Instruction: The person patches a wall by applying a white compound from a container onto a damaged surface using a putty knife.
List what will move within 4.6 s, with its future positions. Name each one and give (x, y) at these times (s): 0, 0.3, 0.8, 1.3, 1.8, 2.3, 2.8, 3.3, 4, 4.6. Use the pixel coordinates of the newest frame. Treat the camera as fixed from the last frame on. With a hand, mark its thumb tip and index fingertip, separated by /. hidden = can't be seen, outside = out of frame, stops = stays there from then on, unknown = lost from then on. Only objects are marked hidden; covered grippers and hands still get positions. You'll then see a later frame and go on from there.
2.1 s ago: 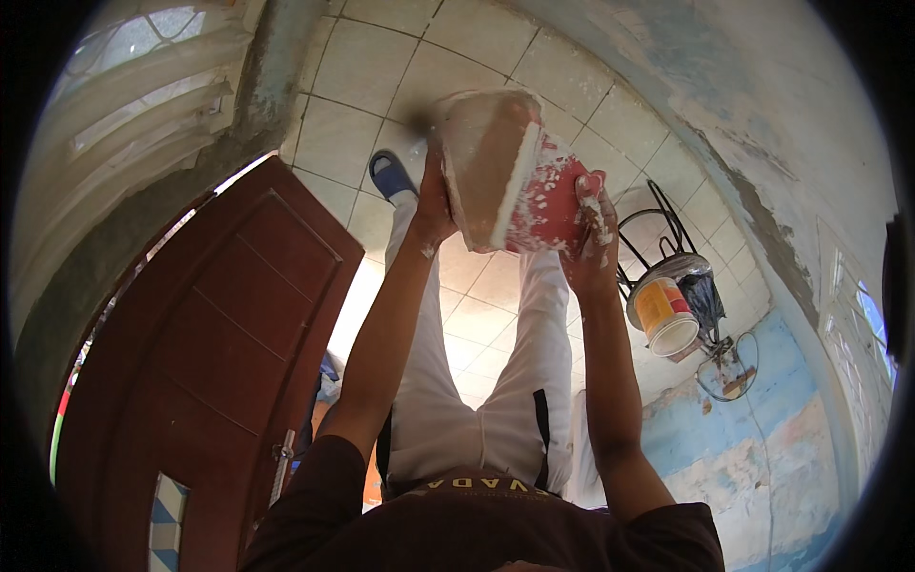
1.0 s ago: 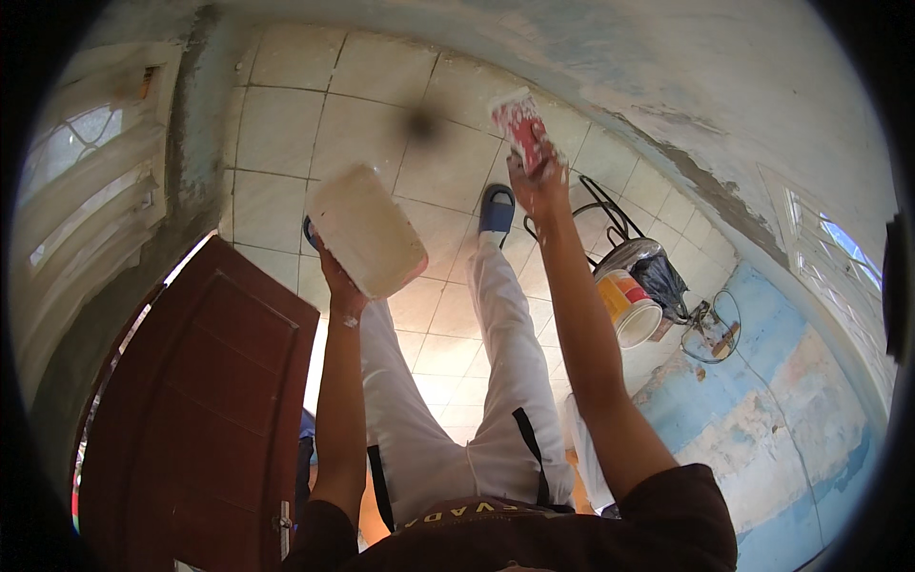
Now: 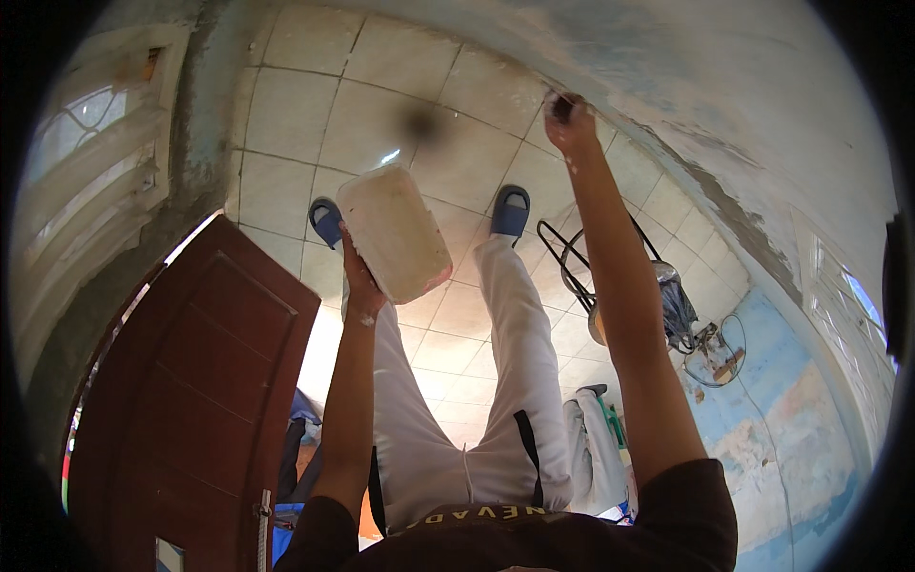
rectangular plastic container of white compound: (393, 233) (372, 241) (420, 237) (397, 248) (390, 242) (349, 228) (365, 229) (405, 221) (417, 252) (445, 253)
red putty knife: (558, 97) (552, 35) (588, 111) (636, 90) (549, 65) (589, 95) (617, 74) (541, 69) (556, 86) (670, 126)
left hand: (343, 230)/(374, 212) (324, 239)/(356, 220) (371, 223)/(410, 208) (349, 236)/(381, 221) (342, 227)/(378, 213) (308, 214)/(344, 201) (322, 216)/(355, 203) (358, 204)/(394, 191) (372, 240)/(404, 225) (399, 238)/(433, 225)
right hand: (573, 91)/(565, 87) (576, 38)/(567, 27) (604, 90)/(592, 79) (651, 95)/(636, 78) (560, 55)/(545, 46) (604, 88)/(593, 79) (635, 81)/(624, 70) (555, 56)/(550, 53) (580, 90)/(569, 85) (679, 129)/(671, 114)

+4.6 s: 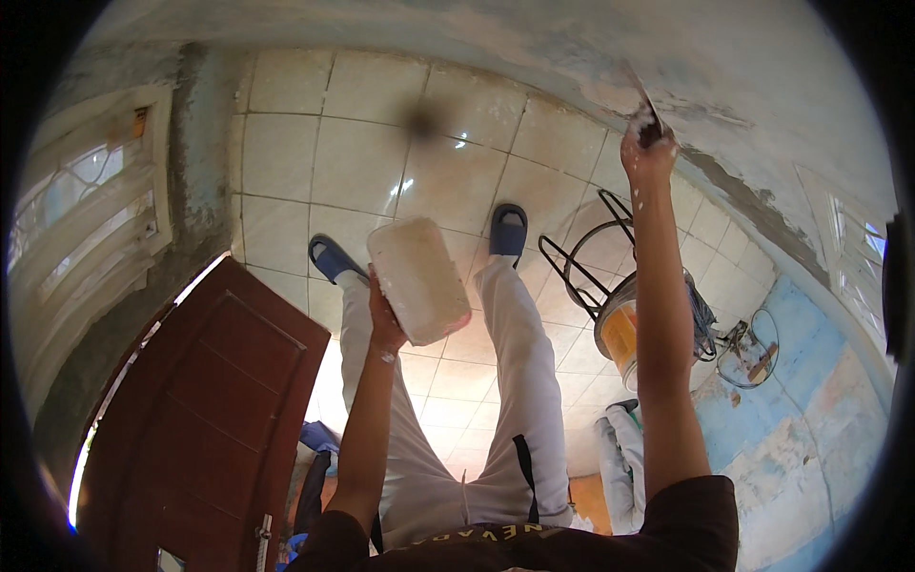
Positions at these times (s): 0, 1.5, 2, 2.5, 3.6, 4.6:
rectangular plastic container of white compound: (420, 282) (370, 286) (381, 278) hidden (349, 284) (338, 298)
red putty knife: (648, 110) (500, 47) (663, 136) (522, 41) (627, 60) (383, 11)
left hand: (371, 271)/(407, 255) (328, 284)/(355, 266) (331, 270)/(365, 252) unknown
right hand: (658, 111)/(646, 97) (527, 51)/(518, 42) (666, 132)/(653, 111) (517, 51)/(516, 45) (655, 71)/(642, 58) (375, 24)/(386, 12)

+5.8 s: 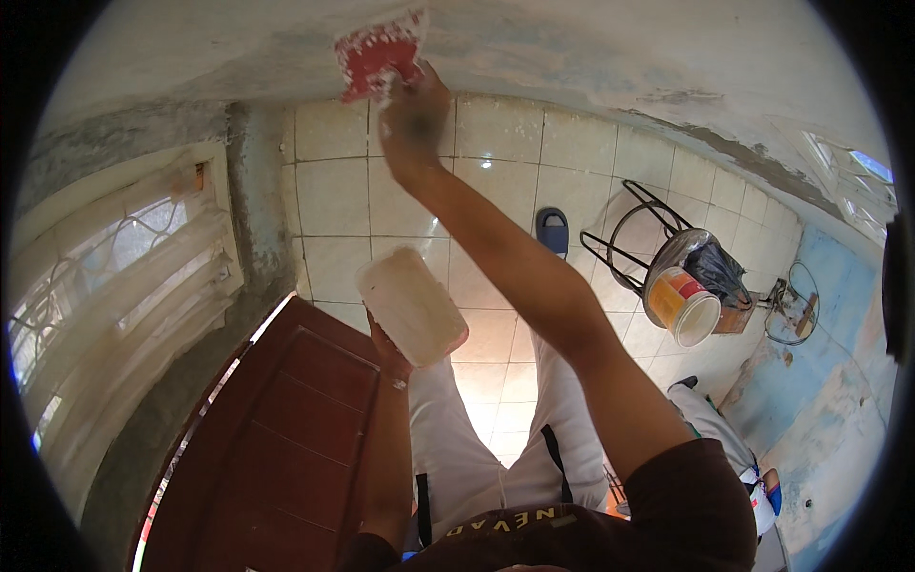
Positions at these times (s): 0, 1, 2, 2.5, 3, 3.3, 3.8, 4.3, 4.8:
rectangular plastic container of white compound: (412, 306) (391, 317) (373, 320) (406, 326) (380, 322) (381, 322) (382, 306) stops
red putty knife: (382, 57) (314, 100) (368, 63) (486, 140) (475, 98) (488, 78) (482, 80) (498, 117) (489, 72)
left hand: (371, 306)/(405, 286) (354, 323)/(386, 301) (332, 325)/(370, 294) (369, 331)/(395, 313) (342, 327)/(371, 311) (343, 325)/(373, 309) (347, 310)/(382, 291) (348, 308)/(385, 286) (340, 311)/(374, 287)
right hand: (395, 81)/(390, 70) (329, 115)/(326, 110) (398, 86)/(397, 79) (501, 142)/(495, 141) (490, 91)/(480, 84) (513, 83)/(501, 72) (493, 75)/(482, 70) (508, 110)/(499, 108) (506, 73)/(499, 66)

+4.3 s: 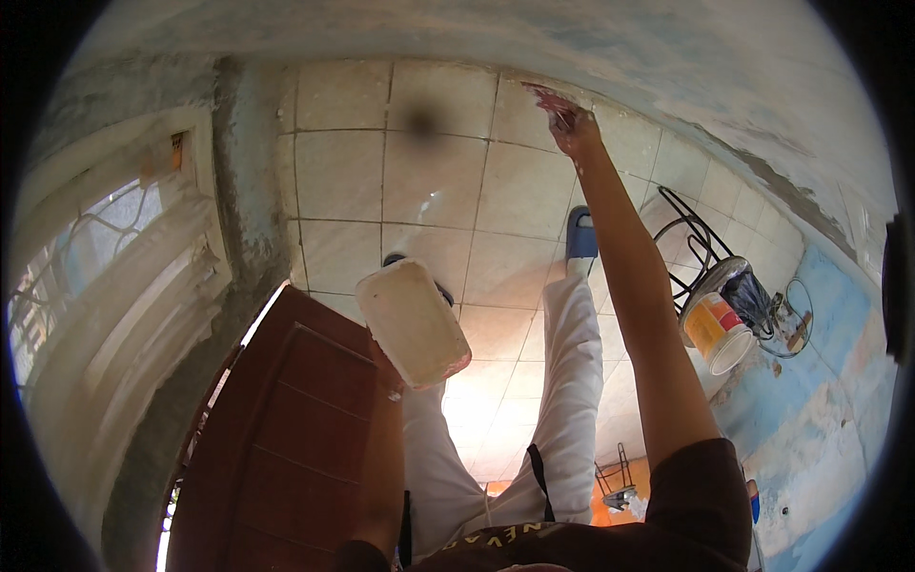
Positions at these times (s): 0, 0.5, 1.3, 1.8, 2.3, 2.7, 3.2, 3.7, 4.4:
rectangular plastic container of white compound: (413, 323) (415, 328) (382, 342) (418, 323) (448, 327) (479, 325) (502, 534) outside outside
red putty knife: (555, 103) (578, 54) (503, 46) (567, 115) (570, 51) (725, 217) outside hidden hidden
left hand: (372, 330)/(414, 299) (364, 336)/(403, 302) (351, 345)/(380, 313) (371, 331)/(402, 302) (397, 331)/(430, 301) (407, 332)/(452, 284) (399, 569)/(484, 489) outside outside
right hand: (568, 98)/(558, 93) (601, 61)/(589, 49) (542, 37)/(532, 34) (590, 117)/(576, 110) (601, 56)/(583, 47) (785, 282)/(750, 227) outside unknown

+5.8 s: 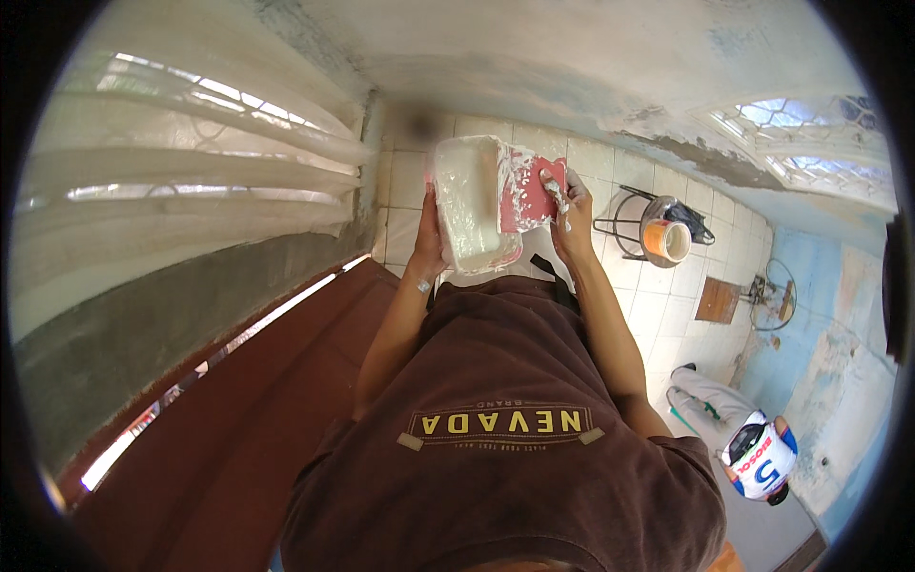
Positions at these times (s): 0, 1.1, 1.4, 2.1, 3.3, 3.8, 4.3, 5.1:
rectangular plastic container of white compound: (473, 204) (534, 244) (527, 250) (498, 261) (489, 253) (482, 259) (489, 252) (491, 253)
red putty knife: (529, 190) (531, 117) (542, 102) (528, 115) (507, 93) (525, 121) (548, 84) (557, 113)
left hand: (429, 185)/(466, 176) (511, 246)/(522, 244) (503, 253)/(514, 250) (477, 262)/(487, 260) (466, 256)/(476, 252) (459, 262)/(469, 258) (466, 253)/(476, 249) (477, 251)/(487, 247)
right hand: (548, 173)/(543, 169) (540, 121)/(535, 120) (543, 101)/(539, 98) (537, 117)/(532, 116) (509, 90)/(504, 88) (522, 117)/(518, 115) (550, 84)/(545, 80) (568, 115)/(562, 115)

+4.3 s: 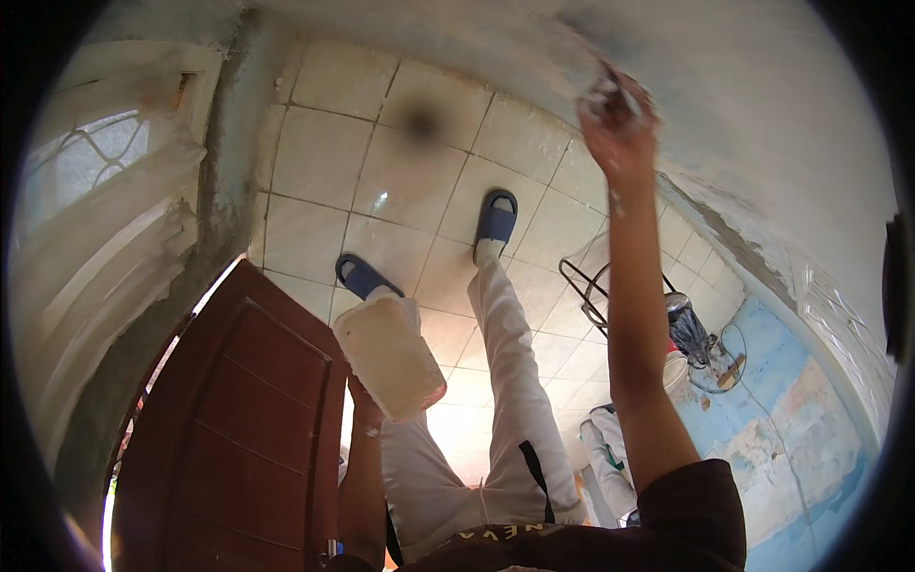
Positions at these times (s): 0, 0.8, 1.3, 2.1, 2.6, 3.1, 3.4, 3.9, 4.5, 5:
rectangular plastic container of white compound: (389, 356) (392, 361) (416, 358) (401, 434) (287, 491) (347, 446) (333, 473) (361, 492) outside hidden
red putty knife: (608, 82) (577, 114) (770, 189) (837, 152) (572, 196) (683, 54) (567, 92) (807, 162) hidden hidden
left hand: (350, 359)/(369, 343) (368, 359)/(387, 344) (369, 352)/(394, 339) (369, 421)/(421, 402) (226, 499)/(261, 457) (277, 451)/(310, 413) (270, 486)/(300, 438) (287, 503)/(323, 459) unknown
right hand: (616, 86)/(603, 69) (596, 126)/(586, 120) (779, 226)/(769, 203) (849, 190)/(842, 177) (611, 203)/(591, 190) (715, 76)/(694, 53) (602, 112)/(591, 101) (802, 244)/(793, 204) unknown

